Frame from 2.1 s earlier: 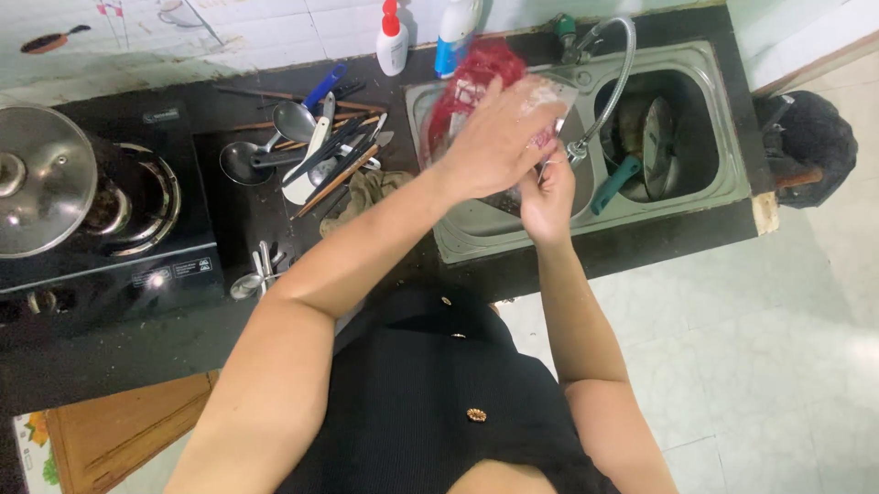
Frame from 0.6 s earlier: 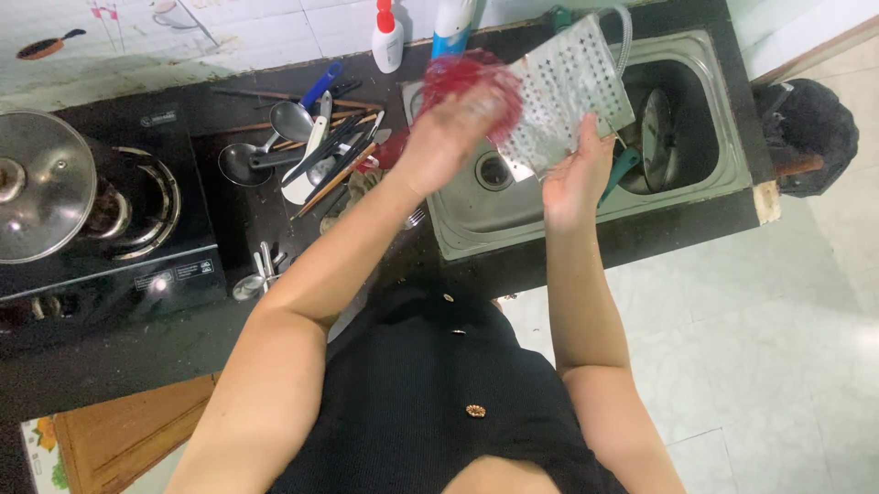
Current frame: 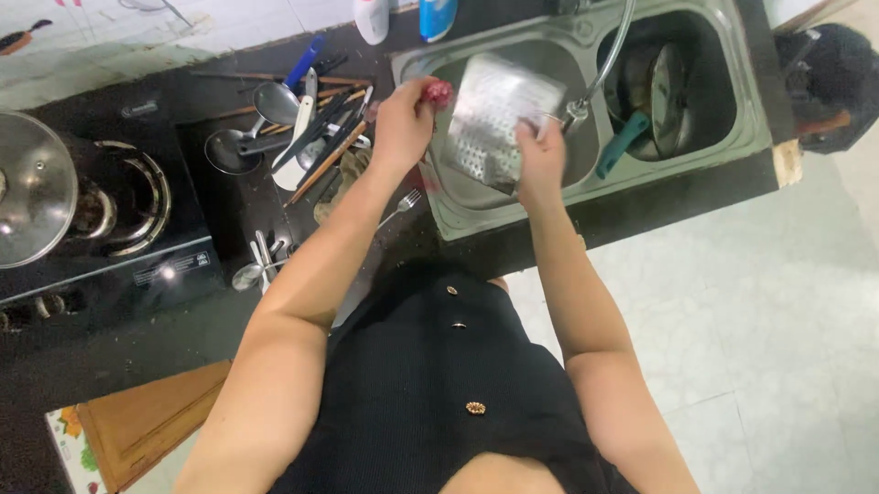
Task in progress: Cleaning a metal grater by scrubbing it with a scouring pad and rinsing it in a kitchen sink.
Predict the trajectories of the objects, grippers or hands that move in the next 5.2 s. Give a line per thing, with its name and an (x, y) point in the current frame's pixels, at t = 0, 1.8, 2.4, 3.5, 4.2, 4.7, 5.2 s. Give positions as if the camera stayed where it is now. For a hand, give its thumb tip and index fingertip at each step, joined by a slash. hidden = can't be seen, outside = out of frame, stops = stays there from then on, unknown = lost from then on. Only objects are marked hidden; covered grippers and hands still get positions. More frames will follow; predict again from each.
metal box grater: (500, 123) (502, 160) (508, 142) (514, 152) (525, 154) (515, 145) (510, 140)
red mesh scouring pad: (434, 95) (433, 192) (493, 151) (488, 162) (468, 147) (511, 102) (530, 96)
left hand: (431, 110)/(438, 85) (464, 172)/(456, 181) (549, 143)/(553, 132) (504, 140)/(490, 128) (480, 118)/(477, 118) (540, 114)/(551, 99) (548, 122)/(554, 107)

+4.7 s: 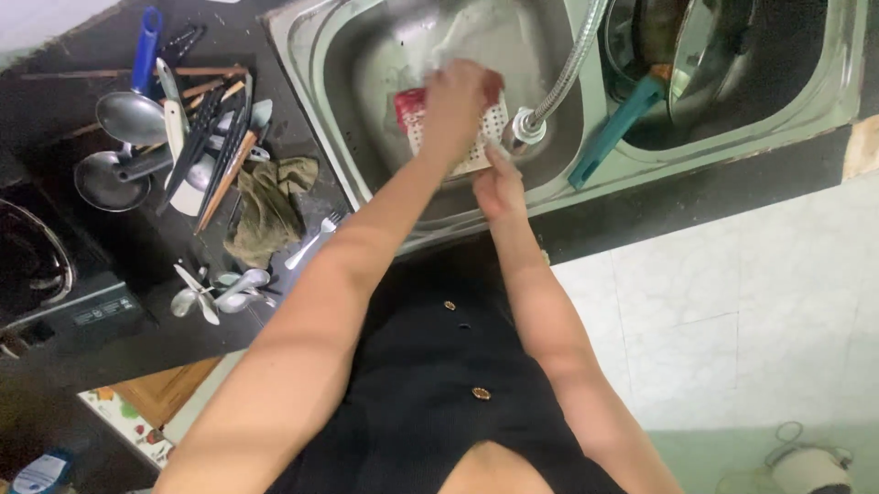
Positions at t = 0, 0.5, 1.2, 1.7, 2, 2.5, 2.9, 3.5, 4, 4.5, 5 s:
metal box grater: (467, 133) (460, 129) (469, 138) (482, 162) (478, 163) (478, 163) (486, 152) (487, 162) (479, 169) (481, 145) (490, 138)
red mesh scouring pad: (442, 99) (465, 84) (473, 88) (485, 103) (490, 106) (495, 98) (466, 146) (503, 89) (510, 92) (426, 137) (458, 124)
left hand: (483, 111)/(493, 84) (495, 120)/(499, 97) (510, 121)/(507, 87) (493, 133)/(507, 114) (471, 118)/(488, 99) (482, 100)/(504, 73) (456, 153)/(472, 140) (496, 104)/(499, 85) (502, 99)/(506, 85) (429, 114)/(436, 117) (458, 133)/(466, 113)
right hand: (489, 152)/(485, 138) (493, 155)/(493, 136) (520, 144)/(509, 131) (536, 137)/(510, 128) (534, 138)/(506, 131) (521, 138)/(504, 139) (540, 130)/(522, 129) (536, 133)/(532, 125) (539, 140)/(528, 141) (547, 130)/(524, 123) (521, 133)/(526, 125)

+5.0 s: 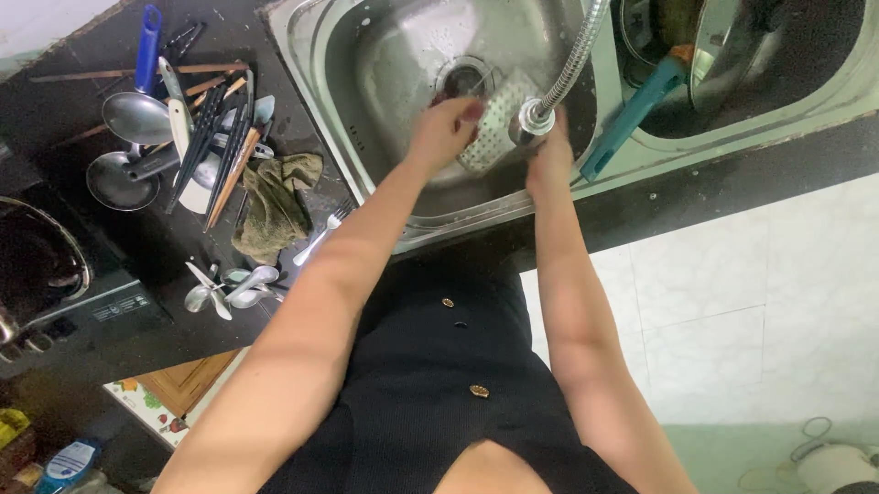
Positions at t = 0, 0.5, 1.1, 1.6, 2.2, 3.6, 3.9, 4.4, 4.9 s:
metal box grater: (500, 123) (483, 132) (490, 114) (487, 98) (479, 117) (470, 92) (483, 98) (471, 98) (499, 95)
red mesh scouring pad: (467, 110) (467, 106) (464, 120) (458, 109) (478, 100) (501, 66) (491, 57) (505, 70) (484, 85)
left hand: (467, 120)/(475, 98) (471, 119)/(474, 106) (456, 157)/(477, 137) (486, 144)/(496, 132) (475, 113)/(484, 76) (476, 87)/(489, 58) (476, 85)/(487, 68) (494, 106)/(506, 92) (471, 114)/(478, 103)
right hand: (534, 119)/(539, 109) (496, 149)/(524, 96) (530, 109)/(527, 101) (525, 105)/(522, 106) (517, 120)/(518, 86) (508, 116)/(508, 103) (510, 118)/(518, 97) (509, 116)/(514, 117) (522, 119)/(532, 105)

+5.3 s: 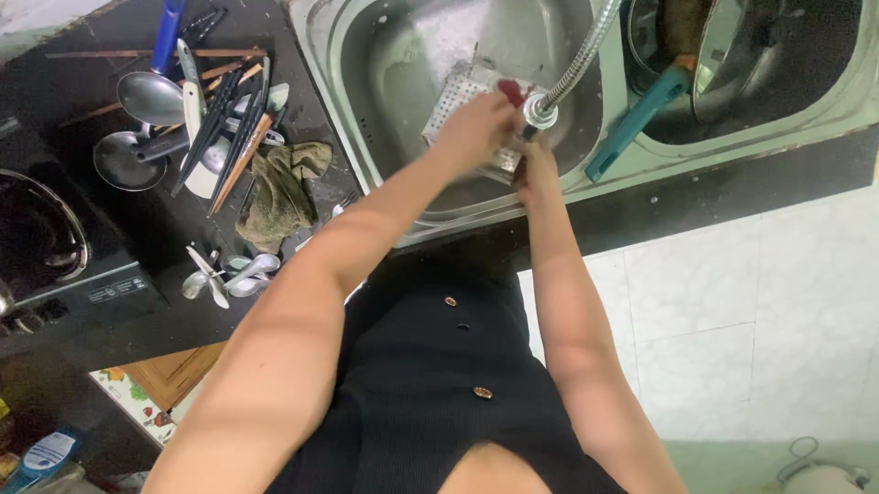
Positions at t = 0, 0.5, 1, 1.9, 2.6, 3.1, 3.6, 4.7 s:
metal box grater: (475, 118) (498, 122) (492, 99) (497, 105) (496, 103) (485, 103) (484, 128) (495, 119)
red mesh scouring pad: (508, 95) (479, 109) (493, 115) (486, 126) (496, 118) (483, 117) (443, 98) hidden
left hand: (501, 129)/(506, 116) (462, 120)/(468, 105) (488, 159)/(504, 123) (476, 146)/(478, 136) (498, 156)/(511, 125) (499, 156)/(502, 137) (457, 101)/(453, 85) (493, 100)/(494, 80)
right hand: (514, 135)/(520, 119) (541, 125)/(527, 133) (542, 117)/(502, 116) (545, 120)/(507, 119) (530, 121)/(507, 119) (525, 120)/(488, 123) (529, 126)/(516, 122) (529, 132)/(512, 116)

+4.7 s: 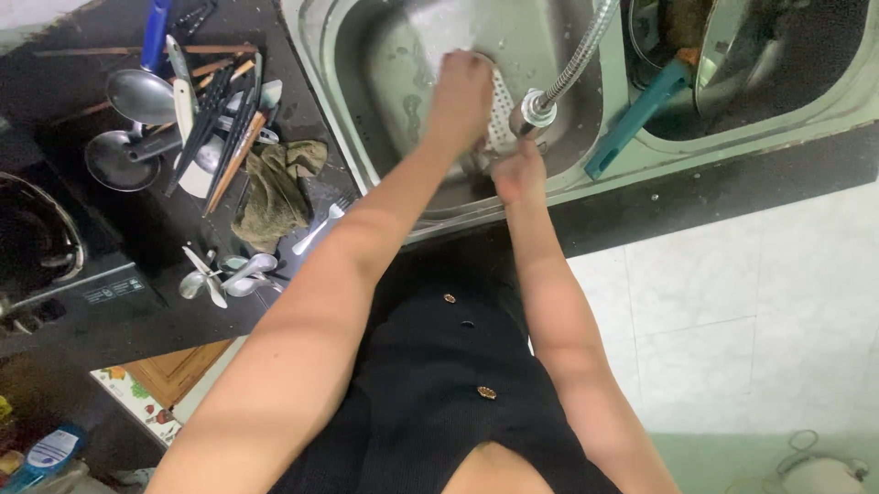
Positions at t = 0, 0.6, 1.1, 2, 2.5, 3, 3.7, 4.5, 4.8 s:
metal box grater: (492, 113) (479, 121) (465, 113) (484, 107) (501, 109) (507, 85) (504, 97) (471, 127) (462, 126)
red mesh scouring pad: hidden (438, 63) (515, 72) (440, 101) (457, 133) (473, 163) (454, 151) (434, 138) (423, 126)
left hand: (489, 94)/(490, 73) (425, 35)/(414, 30) (498, 90)/(500, 61) (471, 155)/(460, 102) (464, 113)/(460, 113) (495, 125)/(480, 131) (526, 156)/(525, 129) (441, 93)/(451, 102) (412, 97)/(431, 105)
right hand: (527, 126)/(509, 109) (533, 120)/(511, 110) (525, 136)/(512, 118) (517, 129)/(521, 121) (568, 119)/(564, 106) (531, 131)/(530, 113) (533, 142)/(527, 140) (506, 310)/(500, 288) (486, 457)/(564, 455)

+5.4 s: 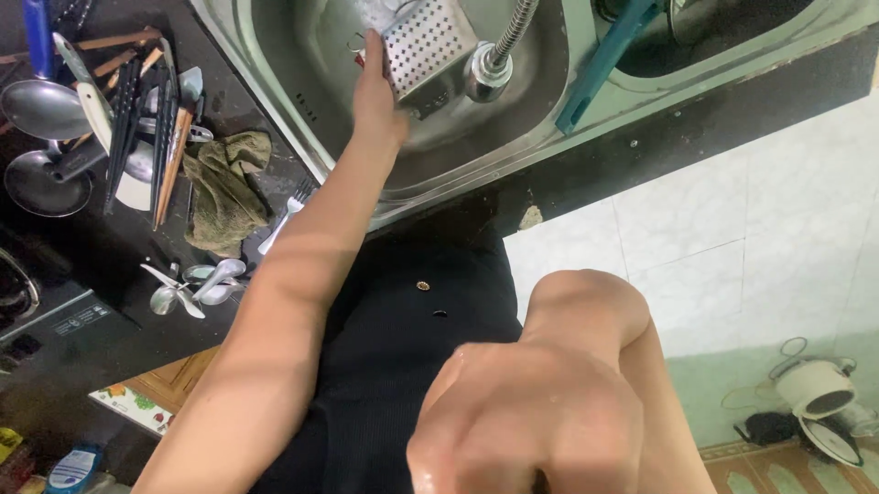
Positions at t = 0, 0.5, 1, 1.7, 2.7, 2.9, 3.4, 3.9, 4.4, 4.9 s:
metal box grater: (429, 49) (428, 56) (444, 64) (469, 54) (475, 84) (462, 101) (485, 50) (493, 72) (471, 89) (500, 82)
red mesh scouring pad: (361, 59) (390, 76) (420, 69) (394, 92) (460, 71) (410, 50) (366, 21) (365, 42) stops
left hand: (373, 39)/(397, 40) (460, 111)/(451, 94) (465, 136)/(459, 119) (339, 67)/(353, 76) (461, 73)/(464, 43) (404, 36)/(399, 18) (430, 112)/(418, 12) (476, 78)/(474, 29) (433, 85)/(428, 83) (434, 58)/(426, 52)
right hand: (453, 463)/(525, 386) outside (540, 408)/(471, 431) (444, 132)/(456, 124) (500, 106)/(499, 111) (513, 92)/(506, 83) (536, 59)/(527, 47) (561, 74)/(538, 61) (563, 75)/(566, 51) (528, 81)/(537, 61)

